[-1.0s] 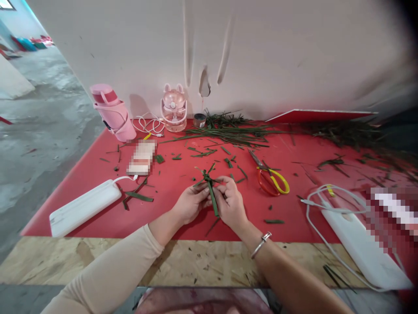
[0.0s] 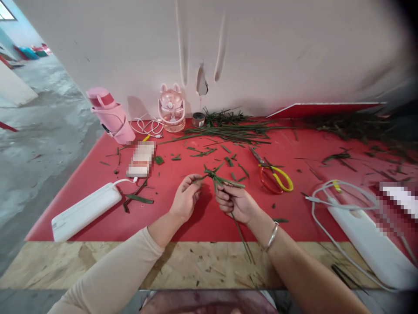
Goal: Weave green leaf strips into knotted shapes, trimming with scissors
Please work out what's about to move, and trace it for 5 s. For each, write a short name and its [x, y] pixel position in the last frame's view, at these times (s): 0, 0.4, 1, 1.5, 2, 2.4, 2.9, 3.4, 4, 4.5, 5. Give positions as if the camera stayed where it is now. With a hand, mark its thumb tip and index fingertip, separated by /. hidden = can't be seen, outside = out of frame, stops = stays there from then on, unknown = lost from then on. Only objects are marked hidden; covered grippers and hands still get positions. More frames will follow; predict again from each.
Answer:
knotted green leaf weaving: [213, 176] [210, 180] [209, 182] [211, 182] [212, 186] [217, 185] [214, 184] [214, 185] [217, 183] [212, 187] [210, 188]
left hand: [201, 181]/[199, 178] [205, 183]/[203, 174] [208, 183]/[203, 180] [209, 183]/[211, 178] [209, 186]/[212, 183] [199, 181]/[203, 179] [211, 190]/[205, 180] [212, 192]/[207, 184] [217, 194]/[215, 190] [217, 193]/[214, 197] [213, 193]/[214, 193]
right hand: [221, 185]/[222, 189] [218, 186]/[220, 191] [216, 185]/[215, 188] [220, 186]/[217, 190] [215, 188]/[213, 193] [224, 188]/[224, 197] [220, 187]/[219, 195] [218, 187]/[217, 189] [222, 184]/[222, 184] [220, 194]/[214, 194] [239, 180]/[232, 173]

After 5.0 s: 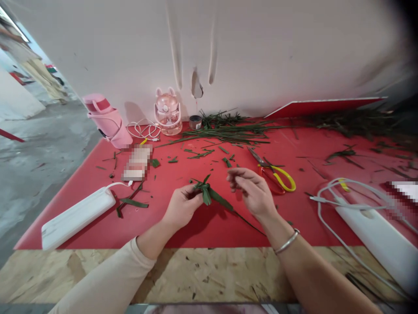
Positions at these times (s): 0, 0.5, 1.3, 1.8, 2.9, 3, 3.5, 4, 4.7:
knotted green leaf weaving: [205, 188] [214, 187] [216, 185] [202, 184] [208, 188] [208, 188] [201, 182] [204, 184] [207, 185]
left hand: [208, 193]/[209, 194] [200, 188]/[206, 198] [199, 197]/[205, 201] [200, 187]/[199, 191] [208, 191]/[206, 188] [208, 191]/[207, 189] [197, 183]/[195, 182] [202, 186]/[199, 185] [205, 188]/[202, 185]
right hand: [236, 180]/[228, 173] [223, 185]/[222, 183] [220, 183]/[222, 186] [221, 190]/[227, 175] [211, 190]/[211, 189] [211, 190]/[212, 191] [210, 193]/[212, 192] [219, 183]/[209, 190] [214, 194]/[218, 202]

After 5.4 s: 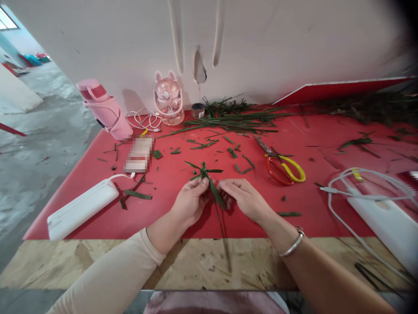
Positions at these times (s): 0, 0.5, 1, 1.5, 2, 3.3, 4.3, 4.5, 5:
knotted green leaf weaving: [206, 175] [210, 175] [211, 178] [224, 187] [221, 185] [230, 166] [220, 171] stops
left hand: [211, 179]/[210, 182] [208, 178]/[210, 180] [212, 188]/[211, 187] [220, 199]/[220, 199] [218, 192]/[221, 195] [178, 191]/[174, 186] [215, 170]/[206, 162] [213, 173]/[213, 171] [217, 179]/[223, 170]
right hand: [219, 182]/[220, 197] [215, 196]/[222, 206] [226, 174]/[222, 169] [228, 186]/[218, 169] [224, 183]/[219, 185] [233, 170]/[230, 172] [228, 174]/[224, 176] [226, 174]/[222, 176] [225, 178]/[220, 175]

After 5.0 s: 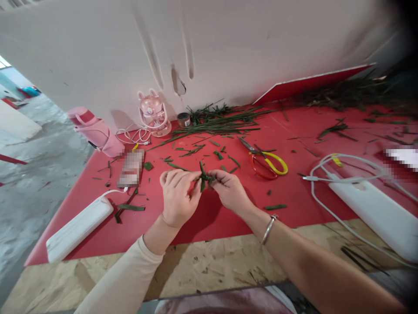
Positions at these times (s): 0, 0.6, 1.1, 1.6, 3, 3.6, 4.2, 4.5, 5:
knotted green leaf weaving: [204, 177] [207, 180] [206, 180] [205, 180] [208, 178] [203, 176] [211, 182] [206, 176] [209, 179]
left hand: [199, 183]/[203, 174] [203, 182]/[199, 172] [201, 182]/[204, 181] [204, 184]/[205, 181] [204, 181]/[204, 182] [200, 179]/[202, 183] [209, 184]/[207, 179] [199, 178]/[205, 182] [207, 186]/[205, 185]
right hand: [209, 181]/[204, 179] [211, 180]/[204, 180] [202, 184]/[204, 187] [207, 184]/[201, 185] [208, 177]/[205, 180] [210, 174]/[214, 182] [206, 182]/[210, 186] [208, 176]/[209, 179] [206, 179]/[208, 181]

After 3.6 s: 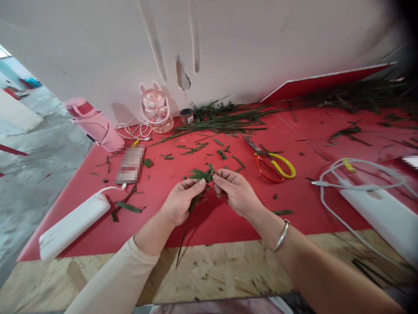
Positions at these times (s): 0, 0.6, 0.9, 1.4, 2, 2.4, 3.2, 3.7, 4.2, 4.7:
knotted green leaf weaving: [206, 176] [215, 183] [210, 177] [212, 180] [212, 176] [216, 177] [220, 177] [215, 182] [213, 180] [212, 181]
left hand: [202, 180]/[205, 183] [212, 185]/[211, 180] [202, 179]/[208, 183] [210, 187]/[208, 186] [214, 188]/[215, 179] [213, 188]/[219, 179] [207, 182]/[217, 184] [209, 187]/[210, 185] [209, 184]/[213, 182] [206, 186]/[209, 185]
right hand: [213, 175]/[218, 183] [210, 183]/[213, 187] [212, 177]/[212, 180] [209, 180]/[211, 182] [214, 172]/[216, 179] [213, 175]/[216, 180] [218, 180]/[219, 178] [212, 182]/[213, 179] stops

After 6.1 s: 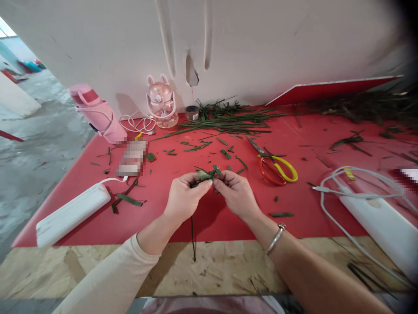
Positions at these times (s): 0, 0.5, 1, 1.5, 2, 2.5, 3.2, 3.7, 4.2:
knotted green leaf weaving: [209, 175] [212, 176] [221, 170] [216, 176] [216, 174] [214, 175] [213, 175] [208, 183] [209, 183]
left hand: [212, 181]/[211, 182] [211, 182]/[215, 183] [203, 175]/[211, 177] [209, 181]/[208, 173] [205, 175]/[205, 172] [209, 182]/[203, 176] [209, 179]/[199, 172] [212, 189]/[209, 181] [214, 188]/[210, 185]
right hand: [212, 179]/[212, 183] [213, 180]/[211, 183] [220, 174]/[221, 178] [219, 181]/[216, 188] [217, 174]/[216, 182] [213, 175]/[209, 178] [215, 179]/[211, 184] [212, 186]/[207, 192] [212, 187]/[209, 193]

